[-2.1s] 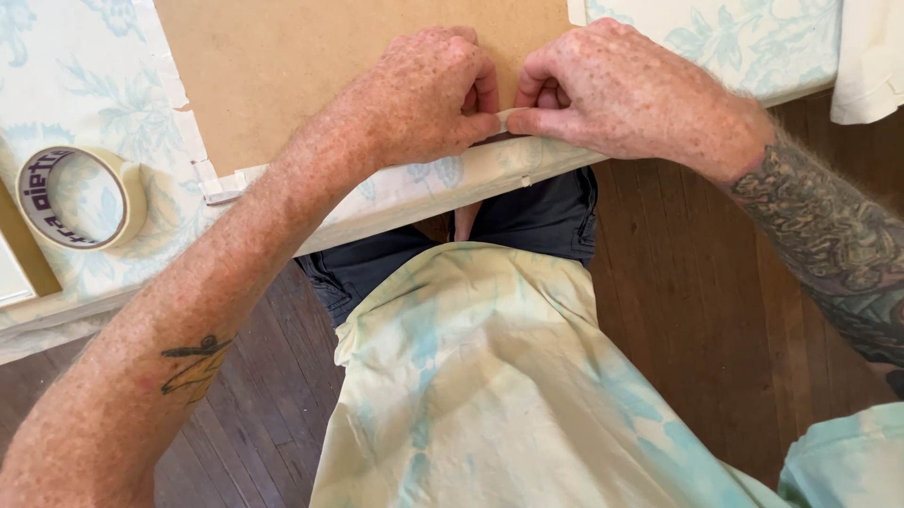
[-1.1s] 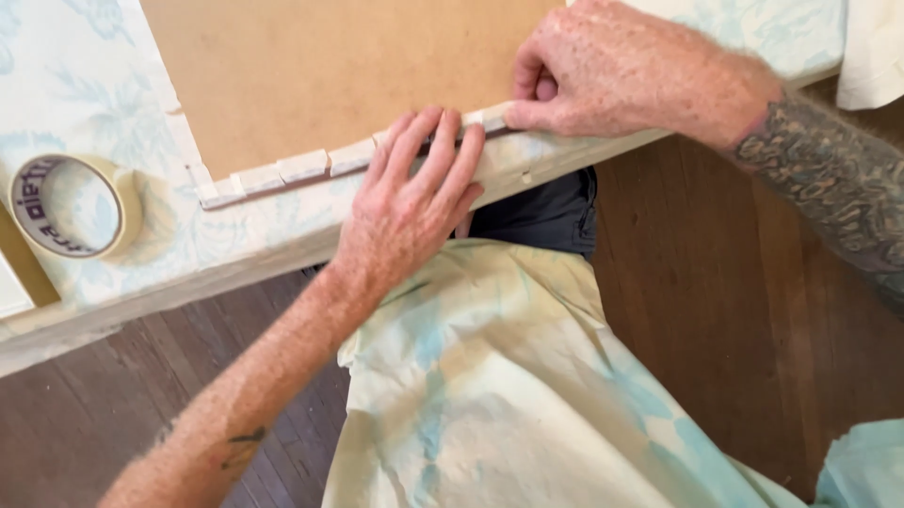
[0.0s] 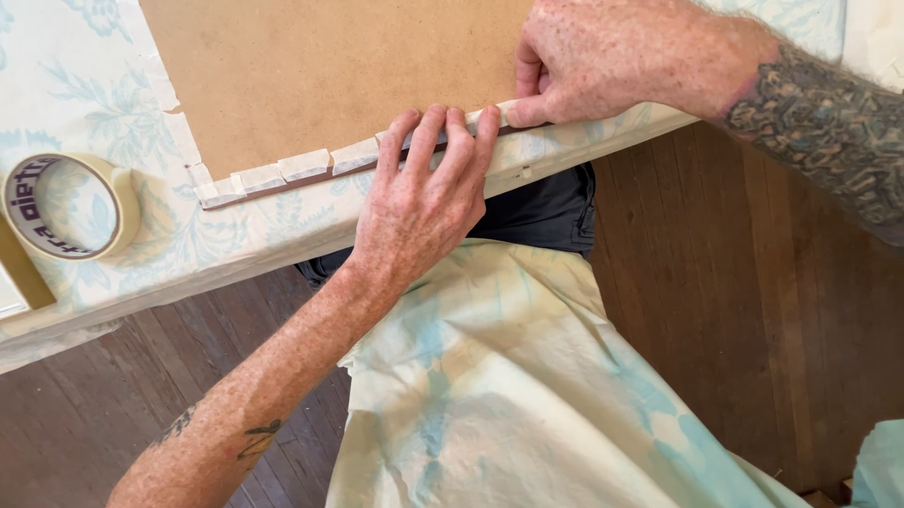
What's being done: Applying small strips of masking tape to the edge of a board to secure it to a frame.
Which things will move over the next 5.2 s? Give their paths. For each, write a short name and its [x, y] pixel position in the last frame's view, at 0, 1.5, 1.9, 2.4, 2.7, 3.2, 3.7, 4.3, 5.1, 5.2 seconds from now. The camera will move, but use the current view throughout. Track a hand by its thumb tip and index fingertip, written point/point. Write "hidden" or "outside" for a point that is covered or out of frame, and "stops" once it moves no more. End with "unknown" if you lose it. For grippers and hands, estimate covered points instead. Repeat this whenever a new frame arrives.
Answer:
small masking tape strip: [506, 113] [512, 108] [508, 109] [502, 114] [502, 112] [510, 107] [498, 118] [491, 115] [472, 121] [469, 124]
left hand: [460, 159]/[490, 109] [517, 197]/[499, 106] [522, 200]/[491, 115] [522, 198]/[479, 124] [514, 193]/[475, 122] [427, 131]/[455, 84] [470, 119]/[471, 111] [470, 102]/[469, 109] [448, 113]/[448, 131] [441, 121]/[457, 128]
right hand: [502, 120]/[541, 112] [511, 123]/[543, 110] [508, 117]/[546, 111] [516, 115]/[544, 106] [519, 110]/[544, 107] [504, 126]/[509, 100] [499, 122]/[508, 115] [498, 125]/[505, 118] [483, 125]/[499, 119] [484, 126]/[496, 118]

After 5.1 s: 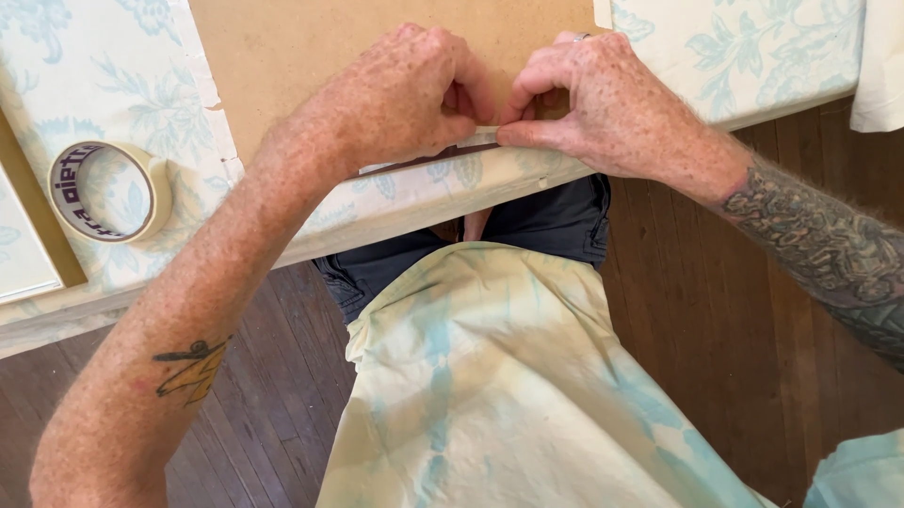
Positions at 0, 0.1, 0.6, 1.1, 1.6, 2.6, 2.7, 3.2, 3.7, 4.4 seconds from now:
small masking tape strip: [490, 134] [488, 137] [502, 133] [491, 131] [490, 130] [493, 131] [492, 130] [491, 130] [497, 127] [518, 124]
left hand: [468, 126]/[467, 142] [461, 133]/[476, 139] [470, 129]/[468, 135] [465, 125]/[461, 133] [467, 128]/[447, 131] [471, 139]/[467, 123] [470, 135]/[467, 124] [483, 169]/[476, 143] [517, 206]/[479, 116] [531, 191]/[492, 125]
right hand: [501, 138]/[516, 133] [501, 139]/[514, 132] [516, 124]/[512, 118] [500, 127]/[517, 128] [499, 125]/[514, 121] [508, 132]/[518, 134] [506, 135]/[521, 131] [503, 129]/[528, 123] [495, 129]/[524, 123] [526, 130]/[535, 122]

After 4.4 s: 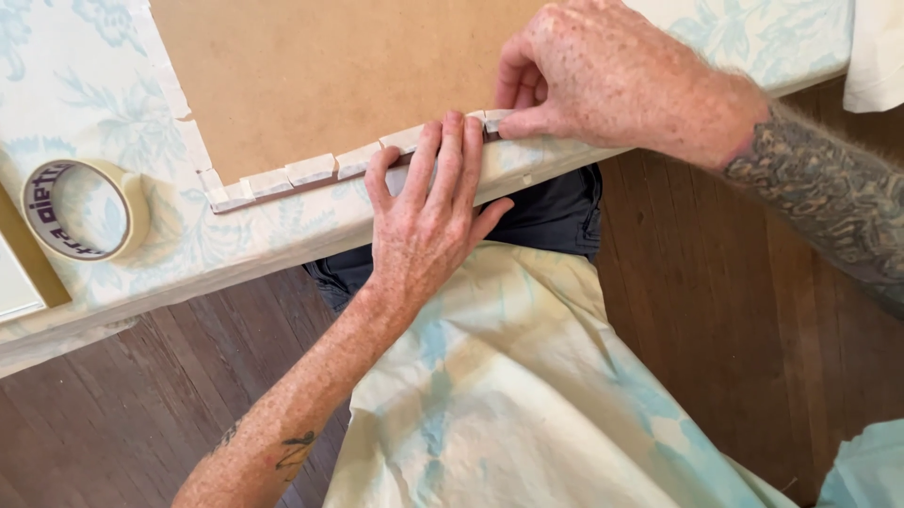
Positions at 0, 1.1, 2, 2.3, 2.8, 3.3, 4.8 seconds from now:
small masking tape strip: [497, 120] [498, 117] [508, 115] [514, 110] [513, 110] [513, 110] hidden
left hand: [515, 188]/[470, 123] [526, 206]/[476, 119] [541, 210]/[489, 113] [540, 204]/[490, 107] [572, 184]/[508, 53] [547, 229]/[486, 125] [364, 195]/[350, 172]
right hand: [505, 126]/[515, 117] [502, 122]/[540, 116] [507, 127]/[548, 104] [520, 114]/[565, 89] [559, 94]/[566, 95] [537, 146]/[513, 100] [378, 143]/[377, 142]

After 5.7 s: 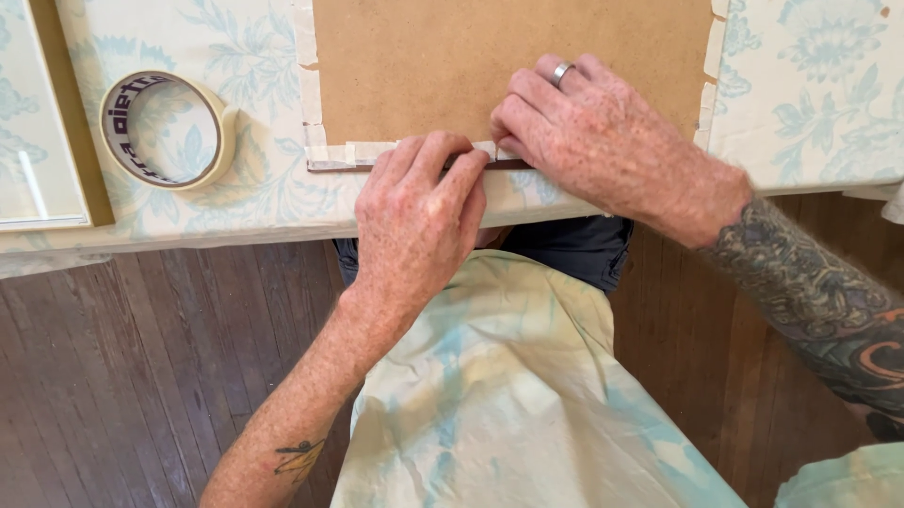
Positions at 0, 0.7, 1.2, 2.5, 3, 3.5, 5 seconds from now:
small masking tape strip: [484, 150] [484, 150] [527, 150] [523, 153] [517, 148] [516, 143] [534, 143]
left hand: [470, 171]/[481, 158] [521, 136]/[511, 142] [526, 141]/[514, 143] [521, 146]/[516, 149] [514, 145]/[494, 146] [502, 138]/[491, 133] [498, 105]/[494, 90]
right hand: [497, 129]/[518, 125] [559, 129]/[547, 120] [535, 147]/[547, 135] [531, 160]/[540, 151] [522, 154]/[545, 139] [516, 152]/[544, 142] [587, 117]/[563, 107]

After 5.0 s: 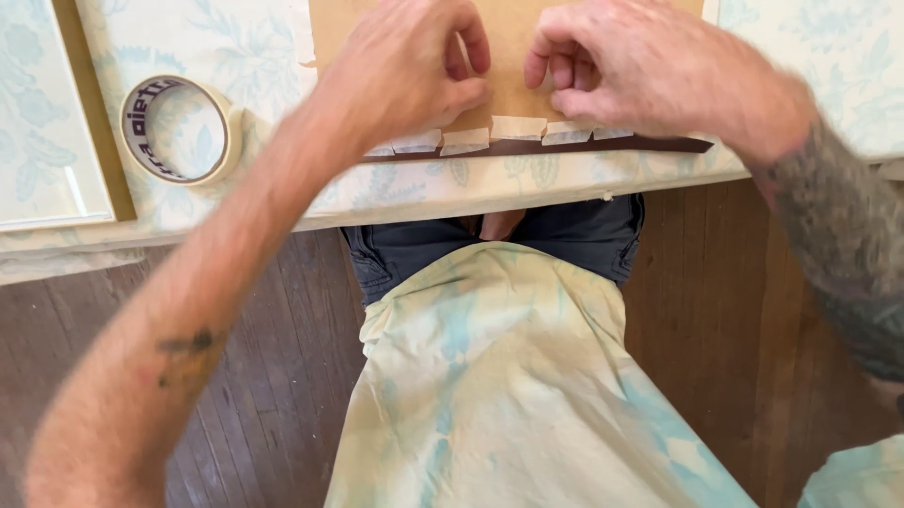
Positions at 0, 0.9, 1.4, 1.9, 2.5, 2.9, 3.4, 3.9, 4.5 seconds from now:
small masking tape strip: [518, 127] [489, 132] [494, 134] [486, 134] [486, 134] hidden hidden hidden hidden
left hand: [479, 90]/[475, 76] [497, 206]/[457, 153] [497, 208]/[458, 156] [499, 208]/[450, 154] [499, 206]/[455, 153] [494, 203]/[456, 154] [495, 202]/[457, 154] [496, 201]/[457, 155] [482, 191]/[458, 157]
right hand: [568, 99]/[546, 90] [481, 123]/[484, 125] [483, 111]/[489, 118] [479, 127]/[487, 121] [482, 123]/[492, 119] [475, 131]/[489, 130] [475, 132]/[489, 136] [470, 138]/[471, 113] [475, 152]/[466, 130]

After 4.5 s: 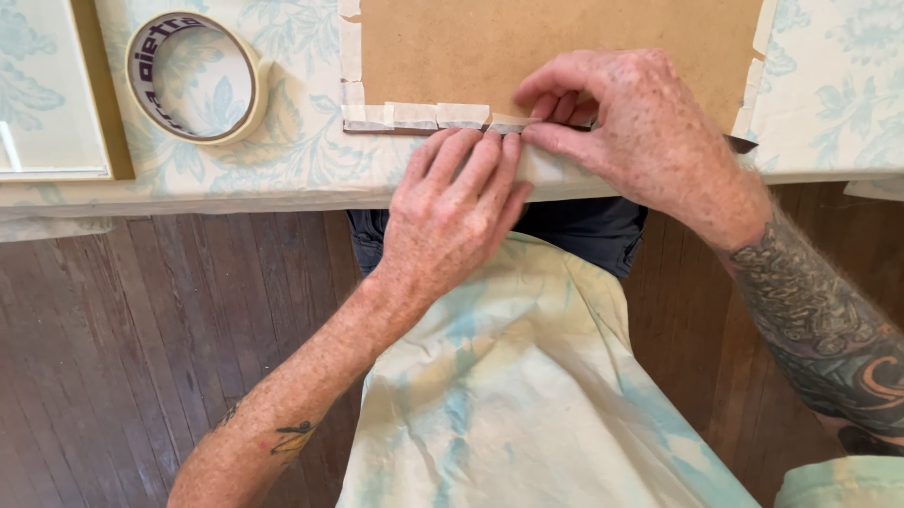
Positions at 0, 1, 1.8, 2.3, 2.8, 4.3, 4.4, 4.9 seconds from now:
small masking tape strip: hidden [511, 124] [510, 120] [558, 123] [570, 111] stops
left hand: [529, 175]/[510, 136] [481, 116]/[488, 122] unknown
right hand: [526, 133]/[519, 109] [514, 129]/[546, 133] [516, 132]/[528, 125] [525, 134]/[543, 100] [612, 61]/[604, 41] [603, 116]/[578, 98] [616, 130]/[583, 91] [656, 114]/[629, 91]

